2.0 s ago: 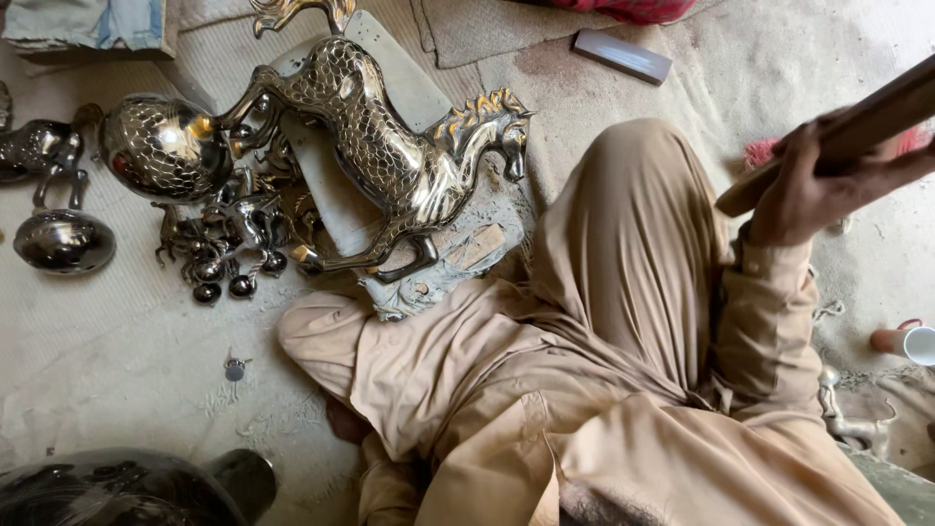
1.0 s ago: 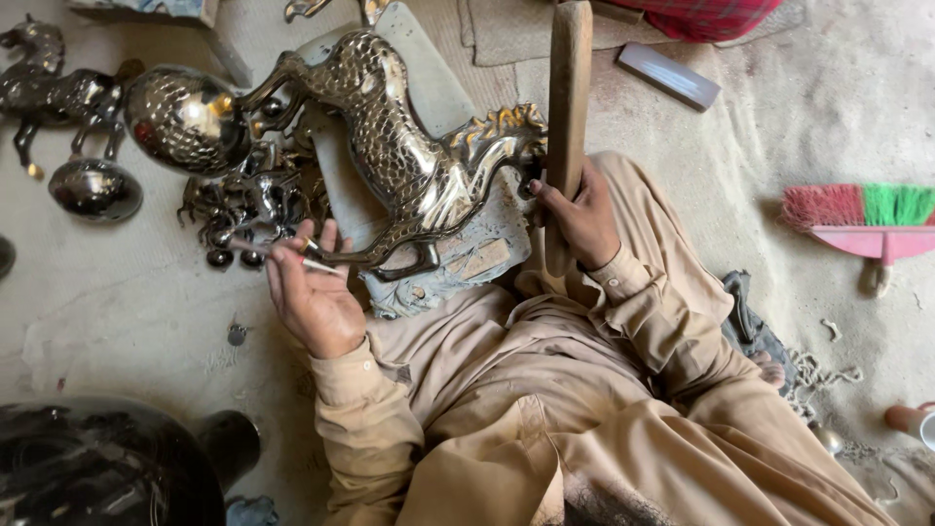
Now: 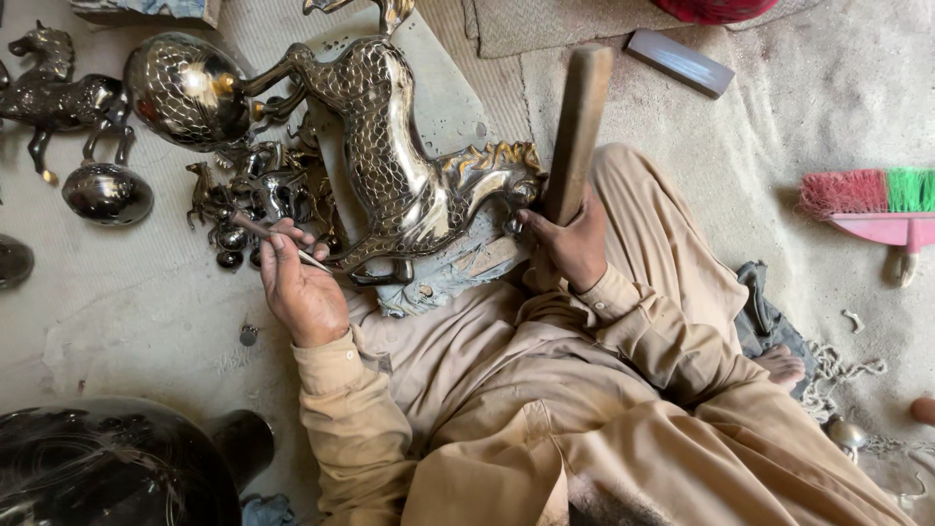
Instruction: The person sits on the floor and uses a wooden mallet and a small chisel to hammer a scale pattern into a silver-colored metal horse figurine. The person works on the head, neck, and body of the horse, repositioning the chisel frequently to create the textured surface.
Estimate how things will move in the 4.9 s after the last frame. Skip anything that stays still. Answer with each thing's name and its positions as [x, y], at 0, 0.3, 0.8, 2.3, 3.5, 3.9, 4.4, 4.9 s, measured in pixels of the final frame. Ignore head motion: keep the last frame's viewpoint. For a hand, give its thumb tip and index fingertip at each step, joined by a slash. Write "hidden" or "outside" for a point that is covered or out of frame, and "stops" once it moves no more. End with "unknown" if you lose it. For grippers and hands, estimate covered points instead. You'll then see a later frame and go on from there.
wooden mallet stick: [568, 164] [581, 149] [587, 168] [638, 214] [656, 180] [660, 168] [661, 171] [654, 178]
small chisel with red band: [283, 245] [286, 233] [343, 181] [431, 128] [541, 151] stops
large silver horse figurine with scale pattern: [383, 152] [386, 139] [397, 120] stops
left hand: [272, 237]/[284, 221] [272, 228]/[285, 215] [358, 180]/[354, 164] [457, 154]/[441, 122] [542, 168]/[563, 130] [540, 169]/[562, 124] [539, 165]/[560, 123] [539, 168]/[552, 130]
right hand: [522, 209]/[543, 181] [525, 204]/[549, 176] [555, 225]/[570, 197] [622, 256]/[648, 206] [670, 220]/[686, 165] [674, 220]/[692, 161] [664, 228]/[689, 164] [664, 227]/[681, 168]

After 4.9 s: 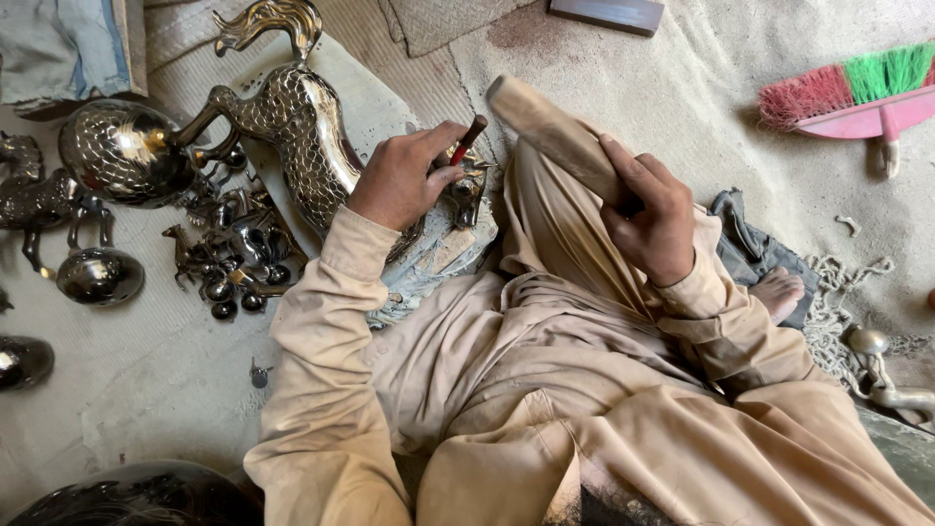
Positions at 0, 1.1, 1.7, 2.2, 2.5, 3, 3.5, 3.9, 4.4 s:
wooden mallet stick: [584, 155] [583, 150] [582, 147] [577, 145] [578, 148] [567, 158] [560, 155] [559, 149] [554, 157]
small chisel with red band: [460, 152] [459, 150] [457, 155] [455, 155] [454, 157] [449, 164] [444, 166] [440, 164] [438, 172]
left hand: [464, 174]/[465, 132] [463, 172]/[468, 126] [461, 175]/[462, 134] [458, 178]/[461, 133] [456, 179]/[460, 136] [453, 183]/[455, 140] [450, 184]/[448, 144] stops
right hand: [612, 201]/[606, 139] [617, 201]/[608, 136] [612, 205]/[605, 138] [614, 200]/[606, 134] [614, 199]/[604, 135] [608, 203]/[593, 138] [605, 193]/[584, 129] [607, 197]/[587, 130] [604, 192]/[579, 129]

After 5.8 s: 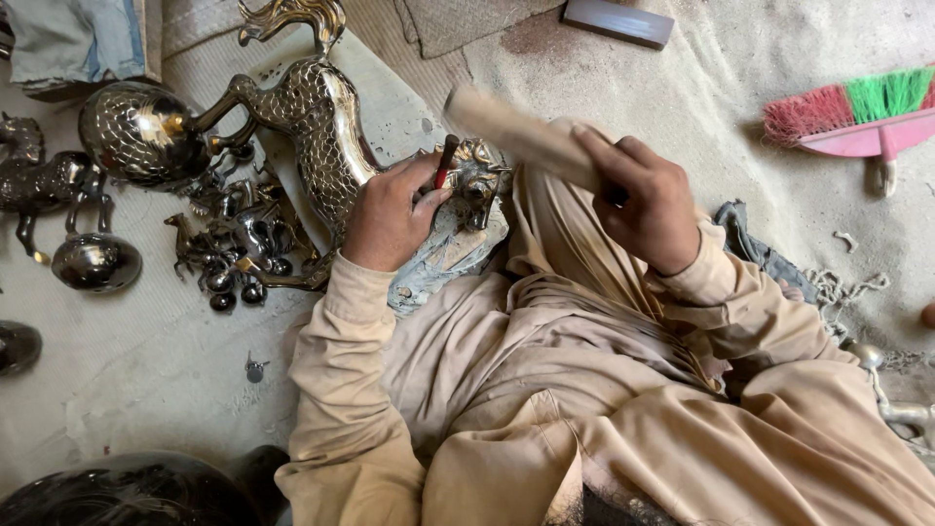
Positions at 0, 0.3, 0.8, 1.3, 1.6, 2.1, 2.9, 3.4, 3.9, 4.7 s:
wooden mallet stick: [555, 150] [557, 146] [558, 163] [567, 150] [550, 157] [549, 172] [544, 183] [552, 187] [548, 201] [533, 193]
small chisel with red band: [441, 175] [440, 174] [440, 183] [439, 189] [439, 192] [437, 198] [432, 206] [431, 210] [421, 216] [419, 213]
left hand: [450, 191]/[447, 159] [448, 194]/[444, 160] [448, 199]/[444, 164] [448, 204]/[442, 171] [448, 207]/[446, 165] [447, 211]/[442, 175] [444, 215]/[439, 189] [442, 222]/[437, 195] [432, 222]/[427, 201] [433, 225]/[428, 195]
right hand: [606, 190]/[578, 135] [606, 191]/[583, 128] [605, 195]/[581, 137] [607, 193]/[585, 129] [596, 191]/[576, 137] [599, 201]/[577, 145] [597, 201]/[573, 158] [594, 211]/[579, 161] [590, 218]/[574, 171] [591, 211]/[568, 168]

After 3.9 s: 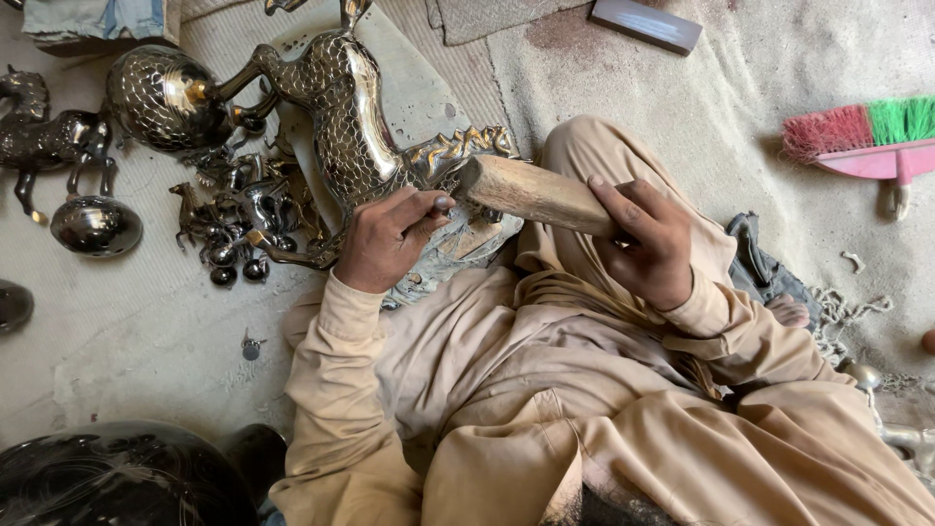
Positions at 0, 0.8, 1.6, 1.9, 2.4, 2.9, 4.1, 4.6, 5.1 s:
wooden mallet stick: [565, 203] [551, 194] [552, 200] [551, 192] [560, 199] [557, 205] [653, 177] stops
small chisel with red band: [437, 209] [434, 206] [435, 207] [436, 201] [438, 209] [438, 212] [192, 217] [273, 203] [308, 214]
left hand: [447, 216]/[444, 195] [447, 219]/[444, 189] [445, 216]/[437, 197] [443, 218]/[438, 191] [442, 219]/[440, 195] [442, 227]/[446, 200] [220, 209]/[202, 193] [297, 199]/[282, 186] [319, 219]/[314, 200]
right hand: [604, 224]/[594, 176] [605, 217]/[589, 172] [600, 214]/[581, 183] [603, 211]/[583, 178] [602, 219]/[584, 184] [595, 229]/[582, 182] [503, 121]/[496, 116] [493, 66]/[484, 66] [575, 121]/[584, 94]

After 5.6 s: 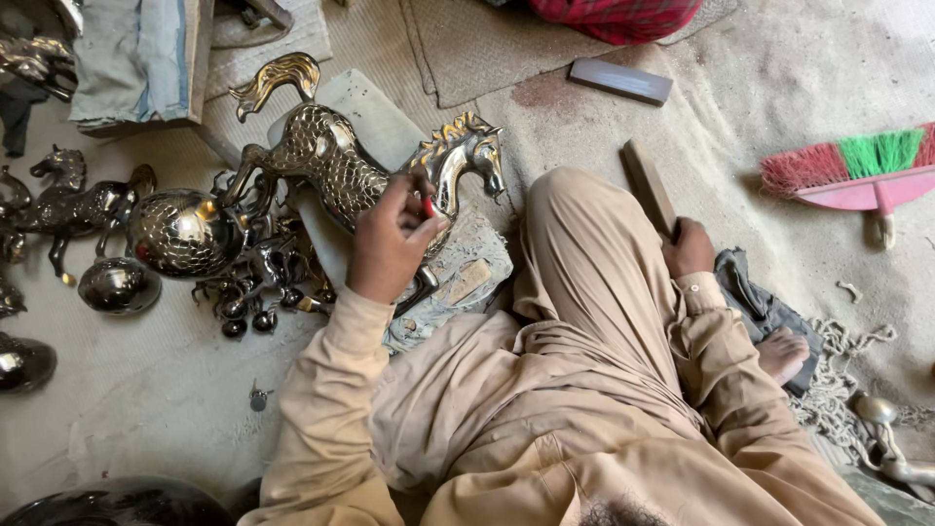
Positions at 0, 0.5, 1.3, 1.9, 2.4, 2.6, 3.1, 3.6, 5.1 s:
wooden mallet stick: [660, 212] [621, 174] [577, 187] [575, 191] [579, 191] [573, 195] [587, 192] [583, 200] [559, 220]
small chisel with red band: [428, 206] [460, 189] [460, 192] [460, 195] [461, 197] [461, 198] [463, 201] [464, 203] [460, 214]
left hand: [445, 223]/[430, 196] [468, 208]/[458, 165] [466, 211]/[462, 173] [466, 212]/[465, 175] [465, 216]/[465, 178] [463, 216]/[464, 181] [466, 221]/[466, 183] [463, 223]/[468, 187] [454, 235]/[468, 204]
right hand: [661, 233]/[675, 219] [629, 235]/[635, 170] [612, 229]/[587, 177] [613, 234]/[589, 181] [610, 236]/[592, 180] [611, 239]/[586, 186] [601, 242]/[598, 177] [604, 249]/[597, 184] [598, 264]/[584, 207]

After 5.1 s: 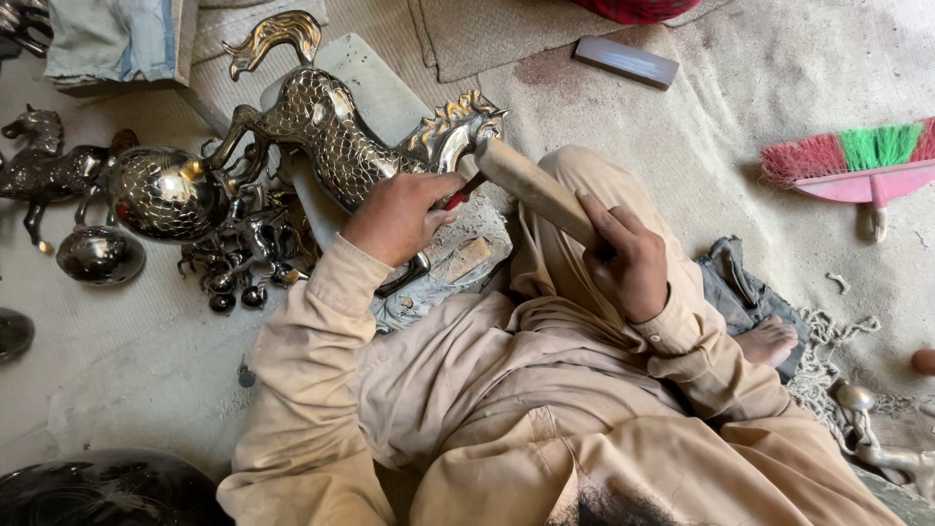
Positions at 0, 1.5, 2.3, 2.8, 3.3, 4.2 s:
small chisel with red band: [456, 199] [451, 202] [449, 205] [443, 210] [437, 212] [428, 215]
left hand: [450, 220]/[464, 188] [444, 223]/[461, 192] [438, 227]/[458, 194] [435, 229]/[450, 197] [436, 230]/[443, 200] [426, 232]/[432, 201]

